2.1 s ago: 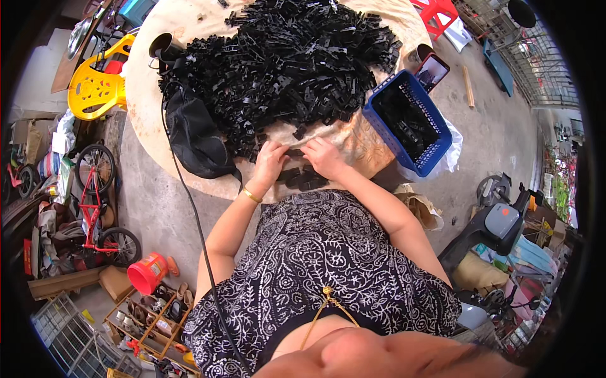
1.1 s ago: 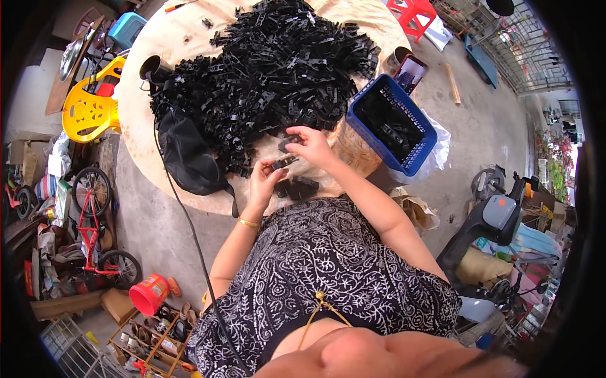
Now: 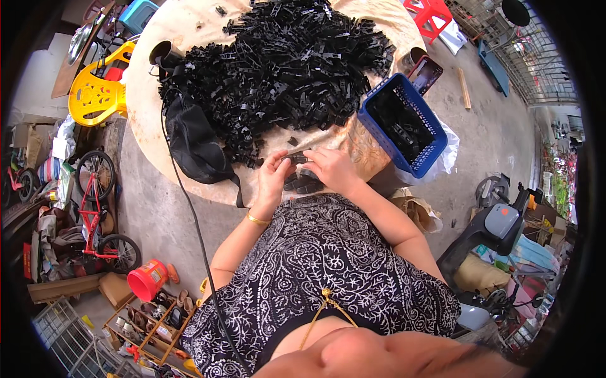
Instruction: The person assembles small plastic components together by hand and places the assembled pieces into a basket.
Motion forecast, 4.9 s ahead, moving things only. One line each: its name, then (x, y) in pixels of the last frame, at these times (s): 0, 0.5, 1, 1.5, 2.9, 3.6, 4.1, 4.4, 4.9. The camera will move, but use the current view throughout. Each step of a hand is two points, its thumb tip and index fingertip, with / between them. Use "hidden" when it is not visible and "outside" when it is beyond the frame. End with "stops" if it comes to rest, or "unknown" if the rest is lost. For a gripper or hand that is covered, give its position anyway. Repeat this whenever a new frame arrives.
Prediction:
black plastic clip body: hidden hidden hidden hidden hidden hidden (314, 147) (314, 160) (309, 158)
left hand: (288, 159)/(286, 151) (292, 165)/(289, 153) (292, 168)/(294, 153) (294, 167)/(291, 160) (296, 160)/(293, 154) (289, 161)/(287, 151) (290, 157)/(292, 148) (296, 162)/(300, 152) (302, 162)/(302, 152)
right hand: (306, 166)/(307, 155) (301, 168)/(300, 156) (308, 167)/(305, 167) (321, 108)/(320, 103) (310, 110)/(316, 114) (312, 153)/(327, 152) (319, 153)/(318, 143) (322, 162)/(319, 153) (321, 159)/(315, 154)

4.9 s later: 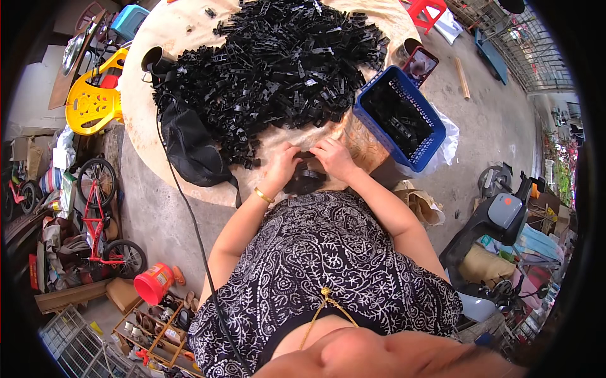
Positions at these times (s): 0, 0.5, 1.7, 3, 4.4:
left hand: (299, 160)/(299, 149) (299, 160)/(301, 151) (299, 159)/(292, 147) (282, 150)/(280, 142) (298, 154)/(292, 144)
right hand: (319, 156)/(313, 151) (310, 158)/(306, 152) (307, 148)/(313, 155) (315, 63)/(314, 60) (319, 154)/(317, 147)

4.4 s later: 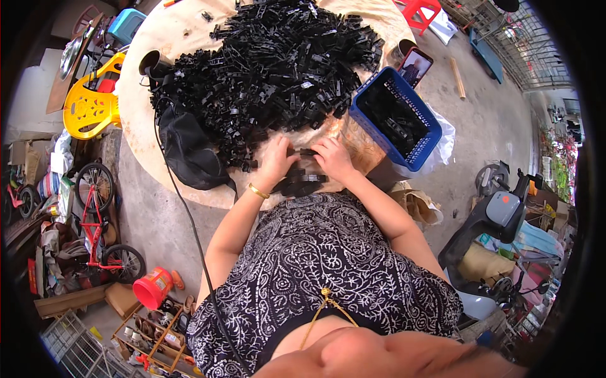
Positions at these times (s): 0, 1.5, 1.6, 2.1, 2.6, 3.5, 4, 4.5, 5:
stack of assembled black plastic clips: (301, 182) (301, 182) (301, 182) (301, 182) (301, 182) (301, 182) (291, 179) (290, 173) (282, 167)
black plastic clip body: (306, 152) (296, 156) (296, 158) (294, 150) (291, 155) (301, 169) hidden hidden hidden
black plastic clip cover: hidden hidden hidden (303, 126) (304, 148) hidden hidden hidden hidden
left hand: (296, 157)/(289, 147) (295, 164)/(288, 157) (295, 165)/(288, 158) (292, 154)/(284, 146) (291, 160)/(288, 150) (297, 172)/(292, 154) (281, 183)/(277, 164) (282, 185)/(278, 151) (285, 179)/(276, 151)
right hand: (317, 156)/(314, 149) (319, 115)/(311, 106) (318, 119)/(315, 112) (306, 120)/(305, 119) (306, 155)/(303, 136) (306, 175)/(300, 168) (312, 191)/(296, 160) (298, 186)/(287, 160) (293, 182)/(281, 152)

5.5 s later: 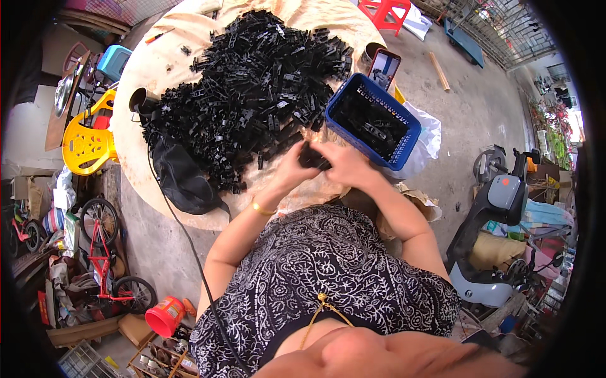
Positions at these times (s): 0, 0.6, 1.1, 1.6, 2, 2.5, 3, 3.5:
left hand: (318, 171)/(310, 143) (290, 146)/(287, 138) (262, 157)/(259, 145) (253, 167)/(244, 157) (267, 187)/(268, 177) (235, 165)/(230, 160) (240, 166)/(238, 166) (283, 193)/(282, 182)
right hand: (328, 169)/(314, 144) (350, 127)/(348, 118) (267, 87)/(263, 83) (286, 131)/(282, 126) (300, 186)/(293, 177) (301, 181)/(297, 172) (304, 179)/(300, 173) (306, 183)/(301, 176)

